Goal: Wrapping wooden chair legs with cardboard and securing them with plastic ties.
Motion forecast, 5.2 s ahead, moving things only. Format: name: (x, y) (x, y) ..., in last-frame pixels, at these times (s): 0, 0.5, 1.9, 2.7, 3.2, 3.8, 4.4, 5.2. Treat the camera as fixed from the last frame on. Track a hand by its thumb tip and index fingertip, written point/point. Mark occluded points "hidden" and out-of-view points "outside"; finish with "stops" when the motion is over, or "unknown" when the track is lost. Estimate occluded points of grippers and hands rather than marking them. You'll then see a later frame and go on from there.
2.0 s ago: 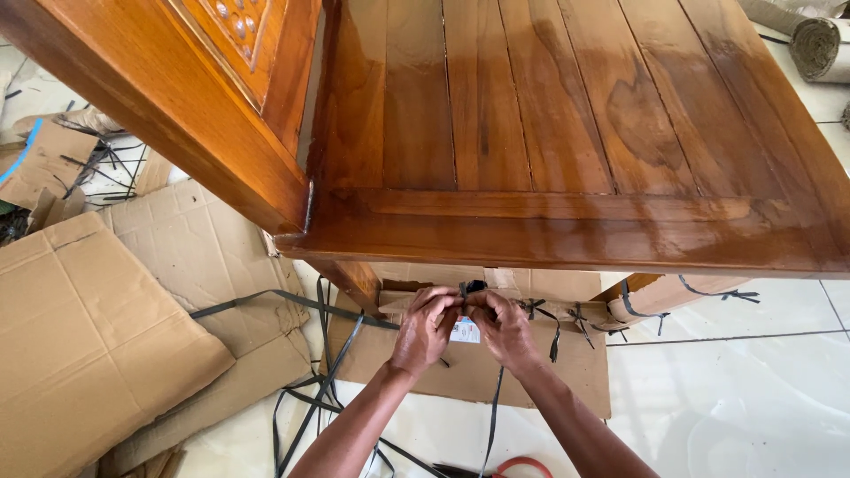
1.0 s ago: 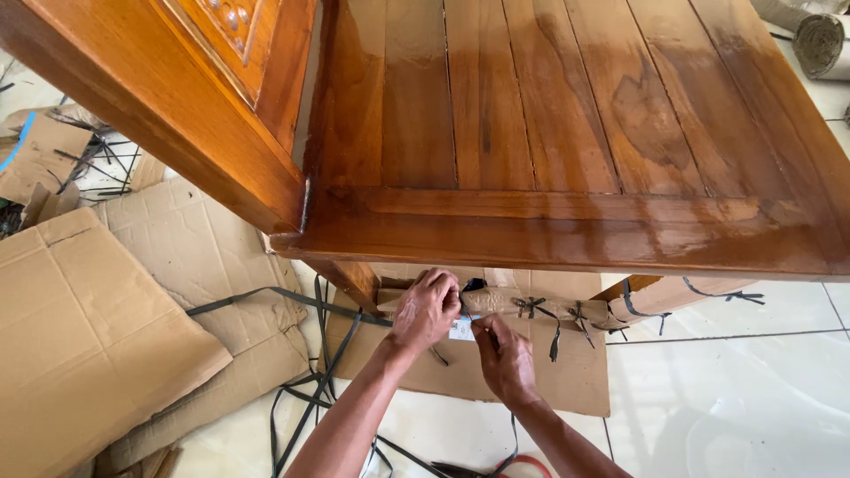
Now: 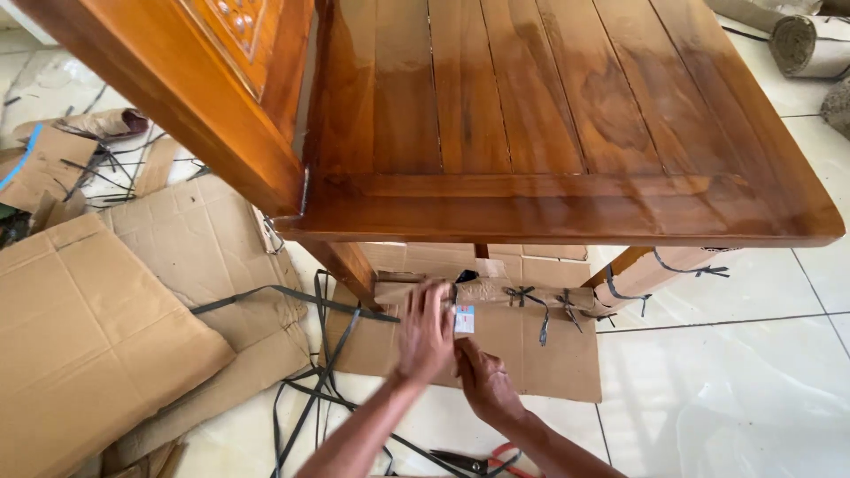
red-handled scissors: (489, 463) (489, 463) (543, 413) (487, 361) (490, 381) (487, 414) (490, 392) (490, 392)
thin black plastic tie: (456, 339) (453, 401) (460, 402) (454, 403) (455, 401) (439, 363) (431, 368) (433, 387)
left hand: (452, 301)/(445, 286) (438, 325)/(445, 330) (443, 332)/(448, 328) (439, 335)/(444, 340) (425, 339)/(431, 339) (440, 358)/(439, 350) (390, 306)/(393, 304) (391, 303)/(399, 302)
right hand: (462, 358)/(454, 352) (491, 451)/(492, 449) (537, 430)/(530, 399) (485, 367)/(474, 352) (497, 388)/(485, 370) (454, 380)/(446, 374) (446, 373)/(434, 367) (425, 327)/(420, 325)

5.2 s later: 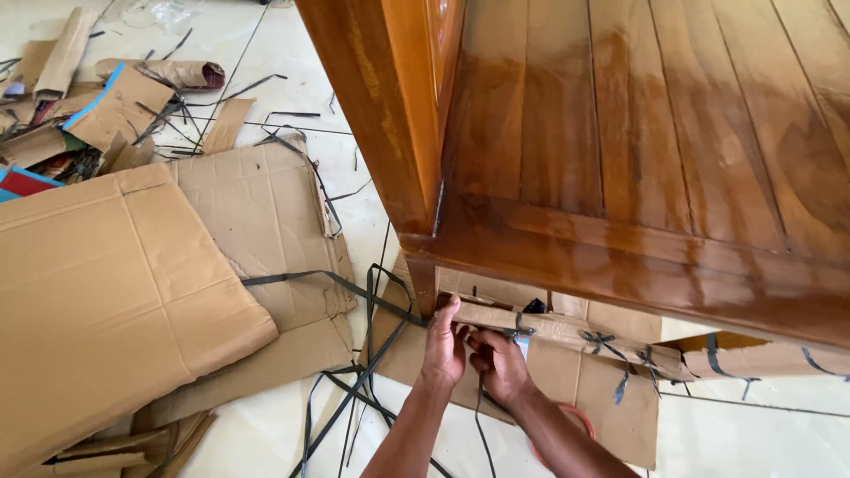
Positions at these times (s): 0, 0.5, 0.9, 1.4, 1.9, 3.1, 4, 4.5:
thin black plastic tie: (478, 398) (470, 410) (470, 407) (469, 403) (477, 404) (456, 336) stops
left hand: (453, 304)/(460, 305) (467, 328)/(457, 314) (459, 323)/(458, 299) (458, 323)/(461, 295) (472, 302)/(469, 304) (449, 348)/(450, 342) (437, 339)/(448, 332) (444, 338)/(452, 335)
right hand: (480, 335)/(474, 332) (474, 325)/(461, 322) (472, 330)/(464, 327) (468, 336)/(475, 325) (469, 338)/(479, 333) (456, 370)/(448, 366) (462, 331)/(456, 321) (461, 359)/(454, 347)

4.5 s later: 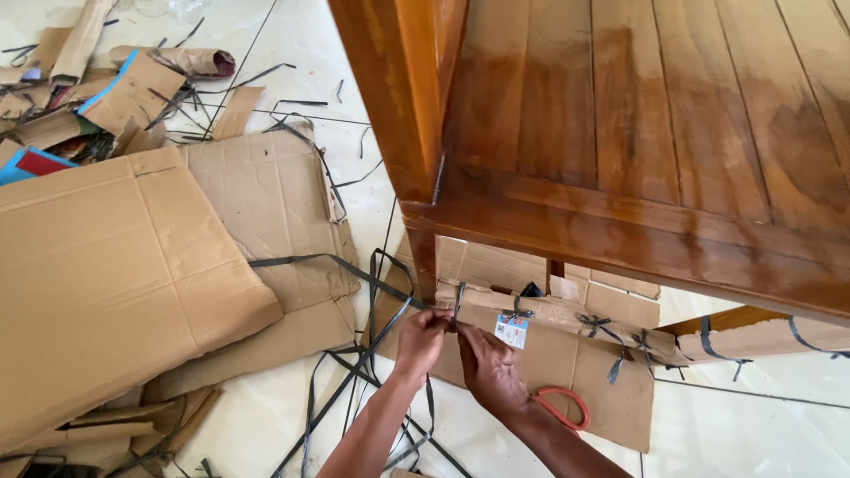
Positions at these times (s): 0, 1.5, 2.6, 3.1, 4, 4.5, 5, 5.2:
thin black plastic tie: (454, 316) (457, 312) (462, 307) (469, 301) (468, 309) (462, 327) (471, 350) (475, 346)
left hand: (448, 321)/(455, 319) (452, 326)/(454, 323) (450, 315)/(453, 318) (460, 303)/(462, 309) (460, 334)/(463, 330) (465, 337)/(468, 329) (466, 311)/(471, 320) (463, 314)/(467, 317)
right hand: (463, 340)/(456, 328) (457, 319)/(469, 317) (471, 292)/(468, 295) (483, 293)/(478, 304) (495, 284)/(496, 291) (464, 313)/(471, 318) (469, 310)/(462, 314) (474, 316)/(473, 317)

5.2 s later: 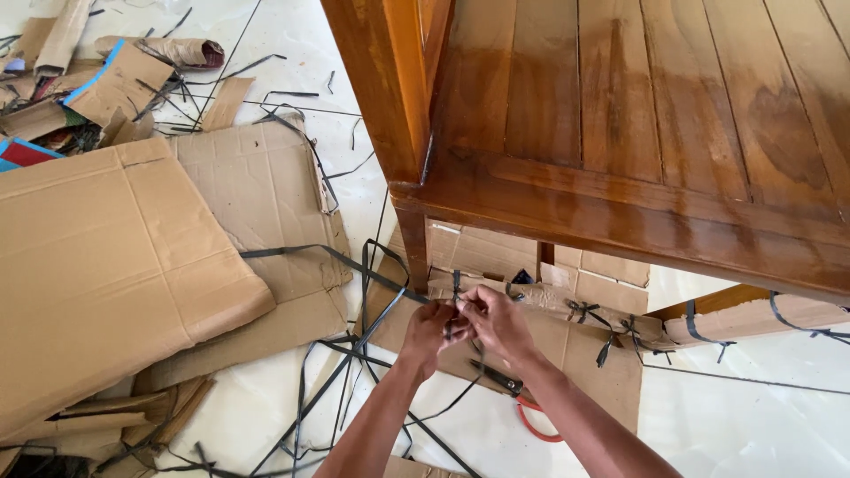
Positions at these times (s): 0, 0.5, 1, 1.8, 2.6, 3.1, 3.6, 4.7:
thin black plastic tie: (465, 335) (455, 310) (453, 295) (452, 291) (456, 295) (458, 291) (461, 298) (454, 303)
left hand: (451, 303)/(456, 306) (444, 305)/(453, 310) (448, 297)/(452, 290) (447, 299)/(451, 297) (449, 295)/(452, 297) (438, 294)/(444, 293) (444, 291)/(443, 291) (452, 311)/(455, 312)
right hand: (463, 305)/(462, 306) (457, 302)/(450, 301) (458, 295)/(452, 295) (453, 303)/(453, 299) (463, 303)/(461, 298) (474, 302)/(476, 305) (475, 320)/(476, 323) (540, 413)/(537, 374)

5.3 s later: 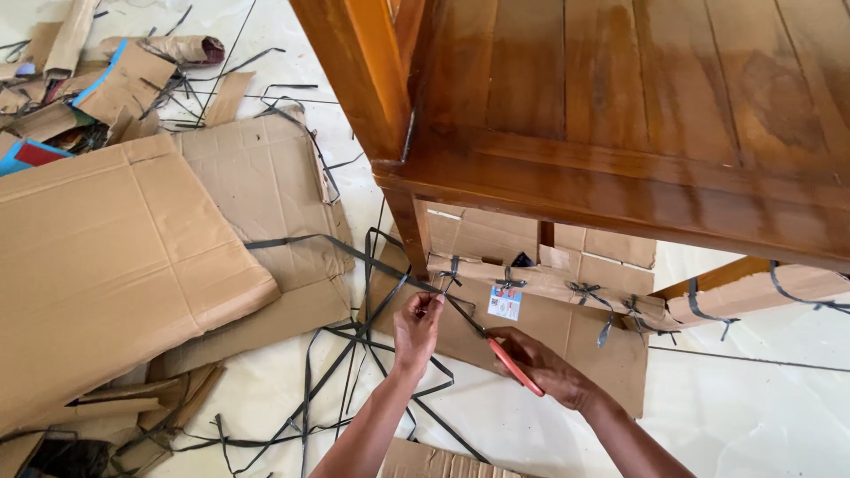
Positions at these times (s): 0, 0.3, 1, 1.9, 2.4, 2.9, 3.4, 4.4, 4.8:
glossy wooden chair: (550, 109) (550, 109) (550, 109) (550, 109) (550, 109) (567, 111) (564, 98) (571, 98) (569, 106)
red-handled scissors: (498, 349) (488, 339) (481, 364) (471, 423) (470, 430) stops
thin black plastic tie: (442, 293) (439, 296) (428, 380) (404, 378) hidden hidden hidden hidden hidden
long black plastic strap: (325, 236) (325, 236) (325, 236) (326, 235) (331, 256) (323, 261) stops
flat cardboard mat with label: (531, 323) (531, 323) (531, 323) (531, 323) (531, 323) (531, 323) (535, 287) (558, 297) (542, 313)
left hand: (441, 300)/(445, 304) (439, 301)/(445, 303) (421, 315)/(425, 314) (400, 302)/(400, 278) (300, 356)/(294, 352) (429, 265)/(405, 221) (455, 246)/(434, 221) (520, 302)/(497, 271) (528, 307)/(507, 280)
right hand: (495, 367)/(486, 338) (491, 352)/(475, 329) (479, 375)/(475, 356) (490, 418)/(482, 412) (575, 316)/(561, 322) (571, 289)/(561, 299) (590, 259)/(582, 269) (584, 260)/(587, 251) (533, 269)/(547, 284)

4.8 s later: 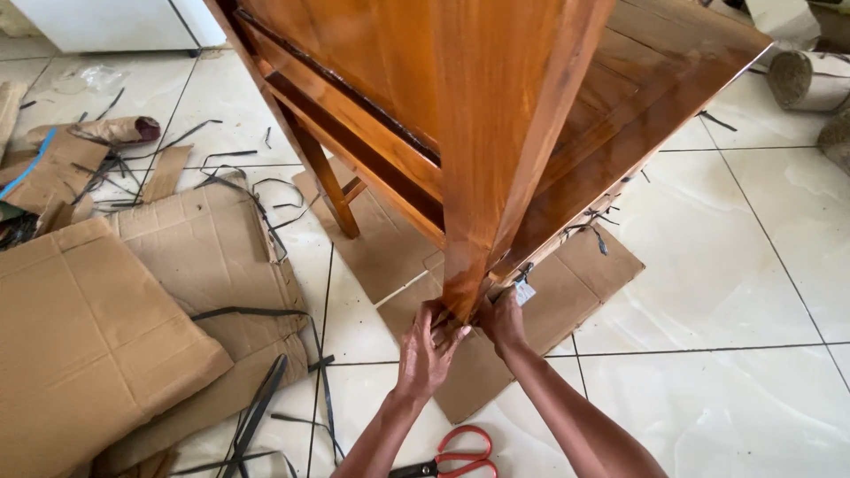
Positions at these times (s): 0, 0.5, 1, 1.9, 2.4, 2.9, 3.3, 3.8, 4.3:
glossy wooden chair: (478, 139) (483, 138) (355, 245) stops
flat cardboard mat with label: (485, 332) (437, 287) (412, 280) stops
left hand: (470, 328)/(448, 307) (484, 339)/(464, 313) (444, 403)/(442, 372) outside outside outside outside outside outside
right hand: (476, 289)/(493, 301) (500, 303)/(502, 290) (518, 349)/(525, 341) outside outside outside outside outside (120, 473)/outside

